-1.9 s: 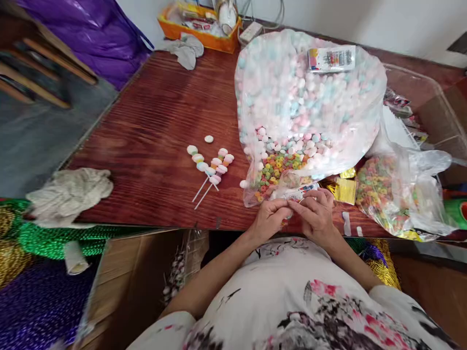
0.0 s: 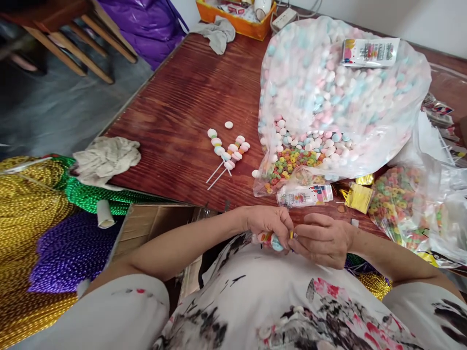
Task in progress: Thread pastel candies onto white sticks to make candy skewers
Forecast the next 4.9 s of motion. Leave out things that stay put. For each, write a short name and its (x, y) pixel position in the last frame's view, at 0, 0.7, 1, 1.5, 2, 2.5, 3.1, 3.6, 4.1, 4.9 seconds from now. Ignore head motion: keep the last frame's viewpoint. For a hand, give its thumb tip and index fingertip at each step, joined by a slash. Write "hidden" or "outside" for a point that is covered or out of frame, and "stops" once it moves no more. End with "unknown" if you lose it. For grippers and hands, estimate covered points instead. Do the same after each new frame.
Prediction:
wrapped pastel candy skewer: (271, 240) (291, 175) (266, 189) (227, 198) (169, 238) hidden hidden hidden hidden hidden
pastel candy skewer with green and yellow rings: (218, 147) (218, 147) (218, 147) (218, 147) (218, 147) (218, 147) (218, 147) (211, 144) (223, 125) (360, 211)
left hand: (287, 249)/(291, 249) (287, 201)/(291, 203) (285, 182)/(293, 169) (226, 215)/(240, 200) (165, 240)/(173, 232) (268, 203)/(269, 207) (304, 201)/(303, 203) (305, 207)/(303, 208) (296, 200)/(300, 201) (300, 194)/(301, 197)
right hand: (301, 252)/(294, 251) (296, 179)/(296, 186) (280, 196)/(282, 204) (237, 227)/(234, 229) (212, 250)/(204, 245) (349, 199)/(341, 195) (323, 197)/(313, 195) (218, 165)/(225, 168) (227, 119)/(229, 127) (378, 215)/(372, 216)

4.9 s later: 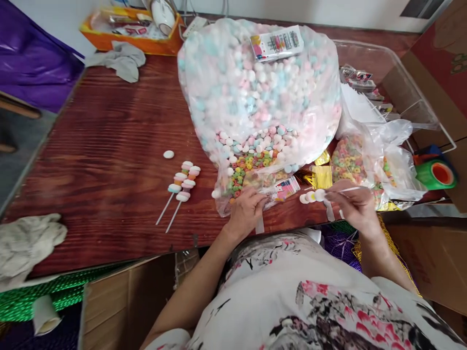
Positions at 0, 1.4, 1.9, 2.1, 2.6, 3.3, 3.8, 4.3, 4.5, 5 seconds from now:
pastel candy skewer with green and yellow rings: (315, 196) (307, 193) (314, 193) (285, 192) (270, 187) (298, 197) (303, 188) (297, 194) (296, 198) (289, 199)
clear printed candy wrapper: (279, 191) (278, 193) (278, 192) (262, 203) (261, 210) (271, 195) (276, 192) stops
left hand: (266, 199)/(269, 201) (267, 199)/(264, 201) (267, 196)/(265, 201) (270, 190)/(267, 196) (265, 200)/(267, 203) (259, 198)/(259, 200) (267, 200)/(267, 202) (263, 201)/(263, 201) (263, 202)/(263, 203) (262, 208)/(265, 208)
right hand: (332, 193)/(328, 196) (344, 186)/(338, 189) (336, 200)/(330, 199) (298, 204)/(293, 209) (277, 195)/(277, 202) (320, 199)/(311, 201) (343, 190)/(333, 187) (342, 203)/(333, 197) (340, 212)/(331, 207) (324, 199)/(322, 197)

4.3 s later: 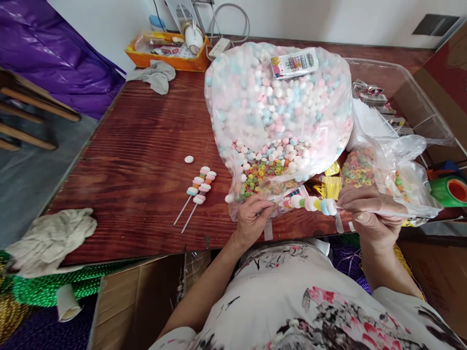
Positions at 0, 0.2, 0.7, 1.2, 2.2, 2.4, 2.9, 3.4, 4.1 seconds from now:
pastel candy skewer with green and yellow rings: (314, 204) (313, 208) (305, 207) (299, 209) (290, 207) (288, 217) (283, 211) (277, 213) (279, 219)
clear printed candy wrapper: (287, 200) (287, 201) (287, 201) (287, 204) (284, 204) (283, 213) (279, 210) (274, 212) (276, 217)
left hand: (275, 208)/(275, 208) (276, 209)/(275, 210) (274, 215)/(277, 215) (282, 226)/(286, 210) (290, 231)/(284, 189) (290, 246)/(281, 239) (288, 227)/(280, 220) (285, 226)/(275, 222) (286, 239)/(281, 226)
right hand: (356, 216)/(347, 209) (354, 224)/(345, 218) (337, 210)/(336, 208) (326, 209)/(325, 209) (316, 191)/(315, 196) (315, 199)/(314, 200) (304, 201)/(311, 203) (293, 207)/(299, 211) (297, 213)/(304, 215)

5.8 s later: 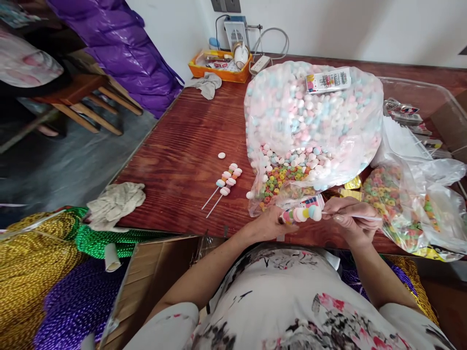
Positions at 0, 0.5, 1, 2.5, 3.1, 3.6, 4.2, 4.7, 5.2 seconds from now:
pastel candy skewer with green and yellow rings: (301, 214) (306, 218) (297, 214) (287, 217) (281, 210) (294, 222) (271, 242) hidden hidden
clear printed candy wrapper: (296, 212) (300, 216) (294, 214) (286, 217) (285, 209) (294, 220) (274, 237) (288, 205) hidden
left hand: (298, 230)/(285, 230) (305, 235)/(300, 228) (301, 233)/(299, 221) unknown
right hand: (335, 218)/(337, 220) (334, 216)/(338, 219) (315, 200)/(322, 204) (291, 209)/(294, 213) (297, 208)/(297, 196) (296, 204)/(291, 206) (294, 223)/(289, 225) (297, 219)/(289, 215) (304, 220)/(302, 225)

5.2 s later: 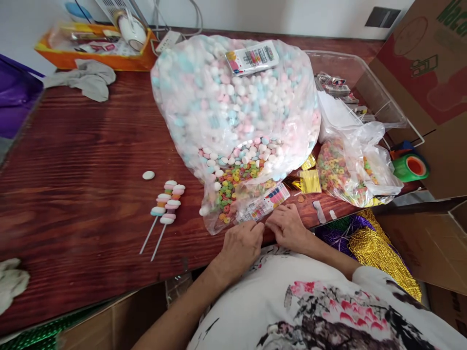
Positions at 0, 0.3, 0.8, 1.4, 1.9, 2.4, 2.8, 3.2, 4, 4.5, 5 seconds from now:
pastel candy skewer with green and yellow rings: hidden hidden hidden (240, 240) (260, 240) (247, 244) (247, 237) (242, 249) (229, 279) (224, 257) (246, 216)
clear printed candy wrapper: hidden hidden hidden (242, 237) (259, 238) (248, 242) (248, 236) (243, 248) (229, 279) (224, 257) (246, 216)
gold twist tie: hidden hidden hidden (298, 186) (263, 213) (253, 219) (255, 220) (259, 222) hidden hidden hidden
left hand: (257, 230)/(260, 235) (250, 223)/(254, 224) (247, 223)/(249, 224) (251, 218)/(249, 221) (271, 215)/(271, 222) (255, 223)/(260, 223) (253, 222)/(254, 231) (256, 225)/(256, 238) (257, 282)/(257, 277) (232, 254)/(229, 237) (235, 226)/(242, 238)
right hand: (271, 219)/(270, 224) (305, 187)/(305, 191) (302, 189)/(299, 191) (302, 186)/(298, 187) (279, 216)/(260, 212) (270, 221)/(250, 219) (264, 223)/(260, 218) (259, 229)/(262, 226) (270, 279)/(269, 276) (252, 258)/(252, 265) (239, 210)/(233, 213)

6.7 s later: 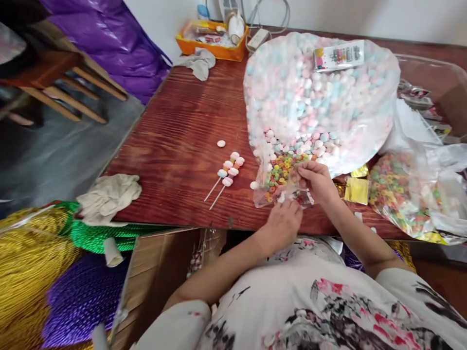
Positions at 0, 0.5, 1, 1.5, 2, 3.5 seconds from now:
pink candy skewer with orange rings: (233, 172) (231, 171) (261, 160) (303, 145) (327, 190) (329, 202)
clear printed candy wrapper: (299, 195) (301, 198) (303, 201) (308, 196) (307, 193) (311, 193)
left hand: (293, 217)/(296, 214) (312, 210)/(312, 205) (303, 209)/(306, 209) (300, 202)/(298, 204) (298, 201)/(297, 205) (303, 204)/(302, 205)
right hand: (297, 170)/(299, 173) (227, 193)/(228, 196) (217, 154)/(219, 159) (357, 121)/(344, 131) (373, 183)/(365, 187) (371, 203)/(364, 205)

